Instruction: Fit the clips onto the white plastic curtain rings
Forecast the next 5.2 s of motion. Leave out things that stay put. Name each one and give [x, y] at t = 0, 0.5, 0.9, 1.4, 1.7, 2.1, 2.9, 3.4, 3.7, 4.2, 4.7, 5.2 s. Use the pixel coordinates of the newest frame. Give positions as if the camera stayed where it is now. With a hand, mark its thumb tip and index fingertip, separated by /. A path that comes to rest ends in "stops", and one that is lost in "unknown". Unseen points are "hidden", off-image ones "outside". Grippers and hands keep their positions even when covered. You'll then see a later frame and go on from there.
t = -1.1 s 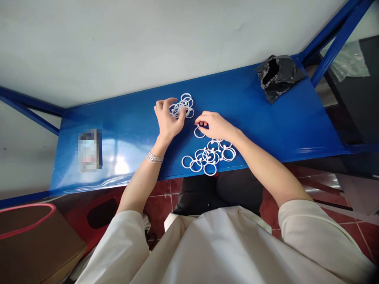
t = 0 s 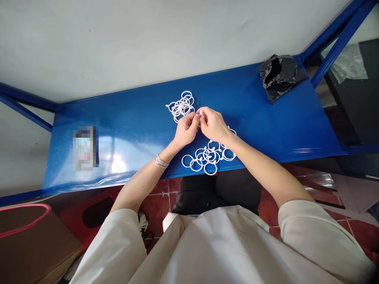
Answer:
white plastic curtain ring: [201, 115] [201, 114] [205, 112] [225, 100] [221, 102] [213, 111] hidden hidden [202, 121] [201, 116] [199, 114] [197, 112]
left hand: [201, 113]/[196, 126] [201, 112]/[194, 126] [203, 114]/[200, 123] [212, 166]/[229, 134] [209, 154]/[225, 130] [213, 126]/[208, 121] [200, 114]/[200, 119] [202, 117]/[200, 127] [205, 116]/[200, 126] [198, 110]/[195, 121] [209, 121]/[197, 108] [205, 118]/[198, 105]
right hand: [200, 115]/[195, 116] [201, 113]/[196, 115] [203, 109]/[199, 111] [225, 93]/[219, 96] [221, 98]/[215, 99] [212, 107]/[204, 105] [200, 116]/[194, 111] [202, 118]/[199, 119] [202, 116]/[200, 119] [200, 111]/[200, 109] [201, 109]/[200, 105] [203, 106]/[204, 106]

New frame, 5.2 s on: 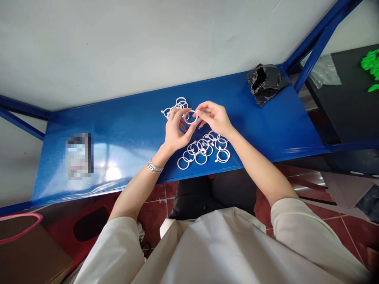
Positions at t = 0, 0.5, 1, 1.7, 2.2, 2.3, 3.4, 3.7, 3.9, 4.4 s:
white plastic curtain ring: [191, 118] [193, 121] [193, 121] [174, 113] hidden hidden hidden hidden hidden hidden
white plastic curtain ring: hidden hidden hidden [209, 139] [207, 124] [203, 125] [198, 124] [198, 125] stops
left hand: [199, 123]/[192, 110] [199, 125]/[196, 115] [198, 125]/[196, 116] [181, 117]/[175, 107] [181, 119]/[175, 106] [181, 118]/[176, 107] [193, 122]/[193, 119] stops
right hand: [195, 111]/[197, 111] [193, 114]/[197, 115] [194, 113]/[196, 116] [209, 134]/[207, 130] [205, 122]/[201, 120] [204, 120]/[200, 120] [195, 121]/[197, 122] [195, 122]/[196, 122] [195, 124]/[196, 123] [193, 124]/[193, 122]

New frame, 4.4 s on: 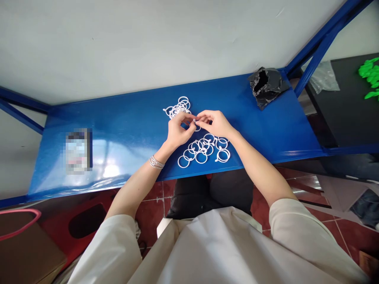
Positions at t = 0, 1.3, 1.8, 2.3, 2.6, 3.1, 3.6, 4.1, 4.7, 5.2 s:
white plastic curtain ring: [197, 125] hidden [199, 123] [200, 121] [200, 119] [203, 117] [203, 115] [179, 114] hidden hidden
white plastic curtain ring: hidden hidden [223, 139] [223, 139] [223, 139] [223, 139] [223, 139] [223, 139] [214, 126] [202, 121]
left hand: [193, 122]/[195, 119] [197, 125]/[200, 122] [193, 119]/[193, 118] [195, 117]/[191, 119] [200, 119]/[196, 126] [203, 124]/[199, 121] [203, 126]/[197, 114] [188, 114]/[180, 106] [187, 118]/[180, 105] [204, 126]/[199, 120]
right hand: [194, 123]/[194, 121] [197, 124]/[198, 128] [194, 118]/[193, 121] [197, 112]/[195, 118] [198, 114]/[198, 113] [202, 113]/[203, 113] [199, 108]/[201, 111] [210, 126]/[214, 124] [210, 122]/[212, 119] [198, 124]/[200, 117]

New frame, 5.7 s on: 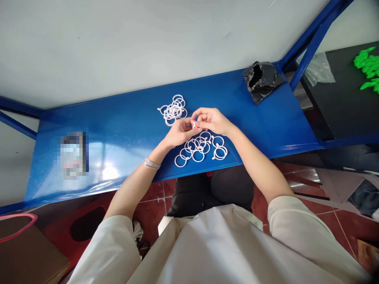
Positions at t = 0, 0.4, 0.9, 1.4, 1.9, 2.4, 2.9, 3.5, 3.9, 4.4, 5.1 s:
white plastic curtain ring: [194, 125] [193, 125] [192, 123] [191, 121] [190, 119] [191, 120] [192, 121] [186, 117] [173, 111] hidden hidden
white plastic curtain ring: hidden hidden hidden hidden hidden hidden hidden [205, 137] [205, 137] [203, 133] [199, 118]
left hand: [205, 131]/[197, 129] [204, 129]/[186, 133] [194, 112]/[194, 128] [196, 115]/[196, 122] [202, 125]/[193, 116] [202, 126]/[200, 114] [200, 125]/[202, 122] [195, 120]/[190, 108] [181, 114]/[177, 103] [179, 113]/[174, 103] [195, 124]/[197, 114]
right hand: [191, 126]/[191, 120] [192, 118]/[194, 121] [191, 121]/[195, 118] [191, 121]/[196, 120] [193, 118]/[196, 116] [191, 120]/[194, 118] [190, 120]/[194, 120] [192, 114]/[193, 116] [202, 132]/[202, 130] [201, 129]/[203, 130] [196, 115]/[201, 112]

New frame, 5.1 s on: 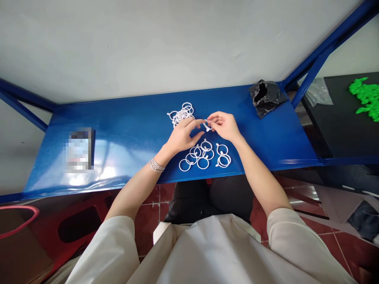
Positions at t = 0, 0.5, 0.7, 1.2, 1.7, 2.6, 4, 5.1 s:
white plastic curtain ring: [207, 125] [204, 131] [204, 131] hidden hidden [199, 131] [207, 126] [203, 129]
left hand: [202, 131]/[205, 122] [207, 130]/[200, 134] [209, 131]/[202, 135] [207, 128]/[199, 138] [204, 137]/[201, 143] [200, 123]/[193, 134] [204, 123]/[203, 129] [208, 133]/[203, 126]
right hand: [204, 123]/[208, 121] [199, 127]/[203, 129] [199, 126]/[203, 131] [201, 126]/[206, 134] [197, 132]/[208, 138] [201, 120]/[203, 133] [207, 115]/[202, 123] [200, 121]/[204, 125]

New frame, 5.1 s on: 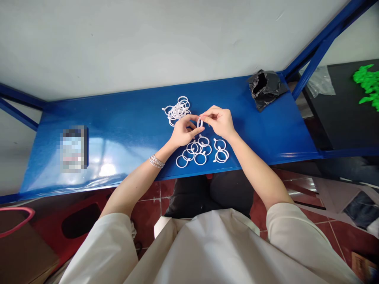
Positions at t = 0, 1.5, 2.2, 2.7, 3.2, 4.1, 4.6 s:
white plastic curtain ring: [200, 124] [180, 110] [180, 109] [188, 100] stops
white plastic curtain ring: [204, 141] [204, 141] [204, 142] [203, 139] [202, 126] [196, 129] [198, 126]
left hand: [205, 128]/[200, 120] [185, 115]/[179, 104] [184, 115]/[177, 103] [186, 115]/[179, 103] [198, 122]/[197, 118] [200, 123]/[192, 132] [200, 117]/[188, 131]
right hand: [196, 115]/[201, 119] [202, 139]/[198, 136] [202, 137]/[200, 136] [201, 135]/[201, 133] [200, 121]/[201, 118] [195, 133]/[203, 131] [193, 130]/[201, 129]

